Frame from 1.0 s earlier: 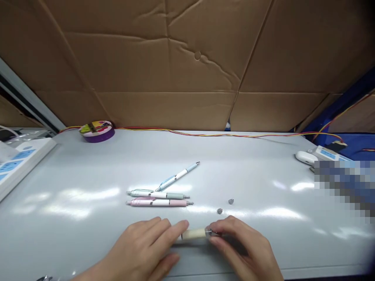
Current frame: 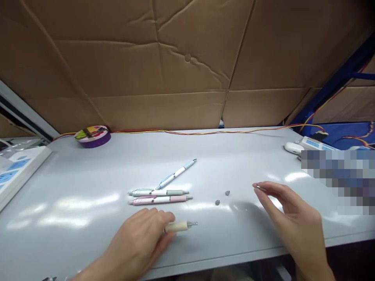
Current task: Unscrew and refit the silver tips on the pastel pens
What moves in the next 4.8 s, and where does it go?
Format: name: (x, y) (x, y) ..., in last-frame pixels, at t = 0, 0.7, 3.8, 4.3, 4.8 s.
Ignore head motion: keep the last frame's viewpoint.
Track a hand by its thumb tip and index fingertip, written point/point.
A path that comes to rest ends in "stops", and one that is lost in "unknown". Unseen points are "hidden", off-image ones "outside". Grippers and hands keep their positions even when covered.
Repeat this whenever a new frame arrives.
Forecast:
yellow and white pen: (171, 227) (165, 210) (152, 204) stops
blue and white pen: (177, 173) (177, 173) (184, 238) (172, 234) (172, 233)
silver pen tip: (257, 187) (233, 193) stops
silver pen tip: (195, 160) (195, 160) (203, 240) hidden hidden
left hand: (171, 229)/(174, 223) (162, 209)/(163, 211) (183, 238)/(180, 236) (174, 228)/(188, 234) (168, 230)/(195, 231)
right hand: (257, 192)/(257, 189) (241, 191)/(232, 180) unknown

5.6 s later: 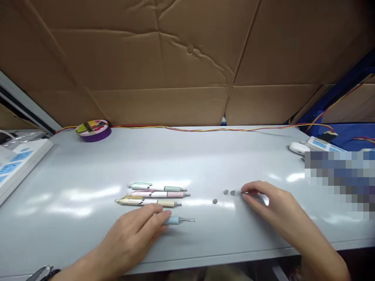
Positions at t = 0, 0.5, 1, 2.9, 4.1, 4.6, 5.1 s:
blue and white pen: (167, 221) (170, 214) (169, 221) (158, 201) stops
left hand: (160, 222)/(167, 216) (161, 217)/(170, 211) (162, 221)/(170, 216) (155, 212)/(162, 184) (161, 204)/(165, 181) (161, 204)/(165, 179) (168, 201)/(173, 174)
right hand: (245, 193)/(242, 194) (248, 195)/(244, 183) (203, 227)/(197, 226) unknown

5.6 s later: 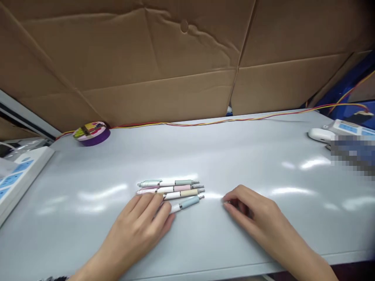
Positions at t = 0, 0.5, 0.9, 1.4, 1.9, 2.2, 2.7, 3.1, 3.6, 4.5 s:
blue and white pen: (176, 207) (178, 217) (180, 226) (182, 238) (184, 243) (182, 248) (184, 251) (185, 256) (185, 255) (184, 252)
silver pen tip: (224, 201) (231, 201) (242, 212) (236, 221) (223, 231) (220, 237) (222, 243) (225, 253) (223, 252) (223, 249)
right hand: (230, 206)/(228, 210) (236, 206)/(232, 209) (247, 216)/(242, 216) (241, 228)/(235, 231) (231, 235)/(223, 236) (228, 241)/(218, 241) (224, 246)/(222, 249) (217, 268)/(223, 263) (217, 265)/(217, 256) (222, 247)/(239, 269)

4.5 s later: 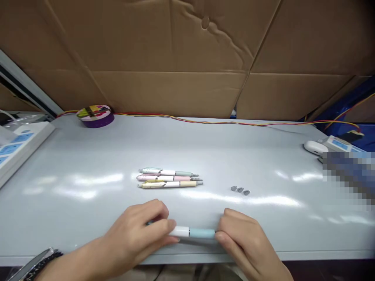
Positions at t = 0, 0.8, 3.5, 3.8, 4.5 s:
blue and white pen: (182, 231) (183, 231) (223, 168) (220, 169) (219, 172)
silver pen tip: (217, 233) (220, 232) (252, 180) hidden hidden
left hand: (173, 233)/(169, 233) (169, 227)/(174, 227) (179, 255)/(172, 251) (177, 246)/(168, 258) (164, 229)/(177, 235)
right hand: (217, 231)/(229, 252) (222, 237)/(215, 234) (249, 183)/(247, 179) (245, 179)/(238, 178) (235, 190)/(233, 190)

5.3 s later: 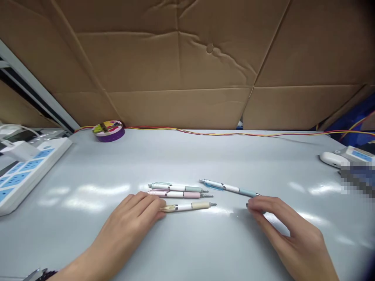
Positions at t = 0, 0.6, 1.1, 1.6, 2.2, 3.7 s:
yellow and white pen: (183, 207) (192, 218) (199, 227) (199, 225) (202, 233) (201, 240)
silver pen tip: (248, 205) (244, 210) (246, 227) (247, 225) (240, 231) (241, 243)
left hand: (161, 210)/(163, 212) (167, 216)/(173, 215) (172, 226)/(178, 229) (173, 228)/(179, 228) (172, 238)/(178, 243) (173, 237)/(180, 243)
right hand: (257, 215)/(252, 211) (252, 220)/(246, 217) (253, 231)/(251, 237) (255, 232)/(253, 236) (243, 231)/(239, 233) (243, 245)/(247, 259)

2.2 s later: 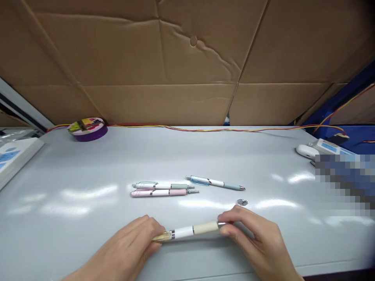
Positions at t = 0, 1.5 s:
silver pen tip: (221, 225) (221, 237)
right hand: (224, 224)/(220, 227) (222, 238)/(227, 251)

